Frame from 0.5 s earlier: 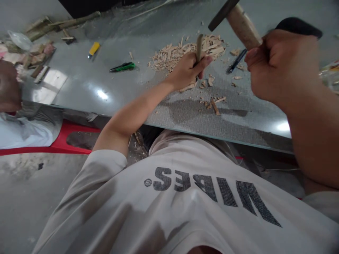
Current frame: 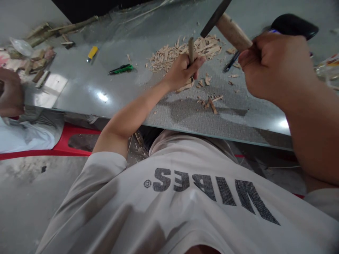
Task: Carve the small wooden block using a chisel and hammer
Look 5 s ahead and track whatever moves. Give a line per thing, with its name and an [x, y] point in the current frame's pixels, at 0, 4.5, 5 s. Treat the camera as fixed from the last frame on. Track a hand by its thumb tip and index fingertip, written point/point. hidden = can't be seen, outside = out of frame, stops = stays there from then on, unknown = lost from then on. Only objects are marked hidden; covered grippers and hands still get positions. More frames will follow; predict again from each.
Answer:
wood carving chisel: [191, 59] [202, 64] [199, 58]
left hand: [205, 49]/[193, 77] [222, 60]/[201, 81] [220, 52]/[200, 77]

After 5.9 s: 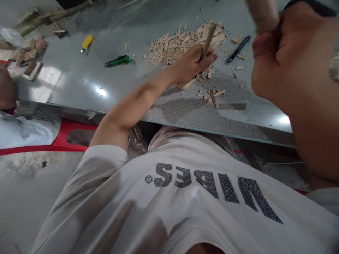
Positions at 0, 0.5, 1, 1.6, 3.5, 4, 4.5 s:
wooden-handled hammer: [264, 13] [262, 13] [260, 13] [281, 10] [236, 31] [246, 23] [257, 13]
wood carving chisel: [205, 49] [203, 52] [204, 56] [196, 45] [196, 48] [201, 46] [203, 54]
left hand: [234, 65]/[212, 75] [226, 53]/[205, 73] [227, 58]/[206, 76] [231, 60]/[215, 68] [228, 44]/[209, 65] [230, 41]/[202, 64] [229, 49]/[198, 67]
right hand: [253, 46]/[258, 40] [269, 28]/[271, 33] [258, 47]/[261, 46] [264, 37]/[281, 35] [248, 51]/[257, 49] unknown

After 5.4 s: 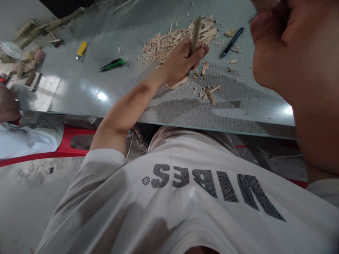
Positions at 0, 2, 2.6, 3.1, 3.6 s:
wooden-handled hammer: [264, 4] hidden [245, 12] [263, 5] [205, 52]
wood carving chisel: [194, 44] [191, 48] [193, 50] [190, 47] [179, 51]
left hand: [217, 39]/[196, 67] [176, 15]/[179, 54] [190, 20]/[184, 58] [171, 15]/[180, 49] [197, 2]/[206, 42]
right hand: [252, 25]/[257, 22] [253, 19]/[264, 18] [247, 24]/[248, 39] [245, 27]/[254, 37] [214, 62]/[207, 54]

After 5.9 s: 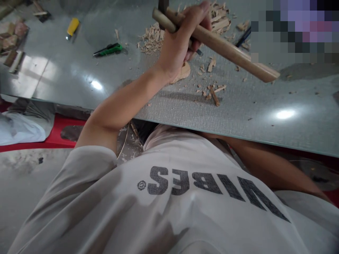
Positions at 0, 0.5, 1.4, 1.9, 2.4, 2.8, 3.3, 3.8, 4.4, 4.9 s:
wooden-handled hammer: [212, 41] [211, 42] [207, 42] [200, 27] [202, 36] [229, 6] [243, 5] [232, 16] [240, 6] outside
wood carving chisel: [177, 32] [177, 33] [175, 32] [170, 28] [173, 28] [190, 20] [196, 26] [192, 34] [193, 36] [194, 36]
left hand: outside/[203, 34] outside/[227, 1] outside [185, 2]/[189, 23] [190, 1]/[193, 32] [216, 14]/[208, 18] [202, 37]/[200, 40] [198, 43]/[196, 46] [197, 45]/[195, 47] [200, 48]/[194, 49]

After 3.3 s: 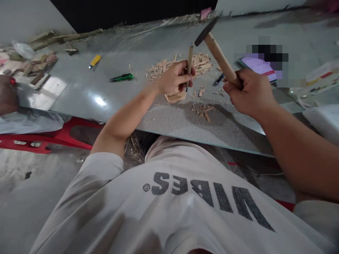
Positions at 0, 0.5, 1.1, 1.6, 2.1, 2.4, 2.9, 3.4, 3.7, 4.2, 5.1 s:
wooden-handled hammer: [220, 58] [213, 64] [217, 59] [225, 50] [215, 69] [222, 54] [222, 54] [222, 55] [218, 61] [218, 65] [231, 48]
wood carving chisel: [189, 68] [187, 72] [187, 73] stops
left hand: [193, 74]/[192, 76] [191, 77]/[190, 79] [191, 79]/[189, 80] [193, 80]/[189, 81] [191, 80]/[189, 81] [193, 78]/[189, 80] [195, 76]/[188, 79] [197, 77]/[189, 81] [201, 76]/[190, 82] [198, 81]/[190, 85] [194, 80]/[190, 83]
right hand: [221, 88]/[226, 85] [217, 91]/[224, 90] [216, 88]/[219, 87] [222, 84]/[222, 81] [224, 90]/[229, 90] [226, 88]/[224, 85] [227, 87]/[228, 84] [228, 86]/[228, 84] [226, 88]/[228, 88] [224, 89]/[230, 89] [232, 84]/[231, 80]

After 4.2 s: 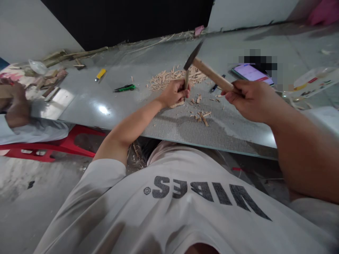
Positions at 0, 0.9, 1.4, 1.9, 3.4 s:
wooden-handled hammer: [211, 75] [222, 61] [213, 74] [216, 69] [221, 60]
left hand: [194, 89]/[187, 93] [191, 89]/[187, 91] [193, 84]/[187, 95] [189, 83]/[185, 96] [190, 82]/[185, 88]
right hand: [219, 95]/[224, 96] [226, 91]/[225, 87] [221, 90]/[229, 98] [235, 85]/[225, 96] [236, 79]/[229, 94]

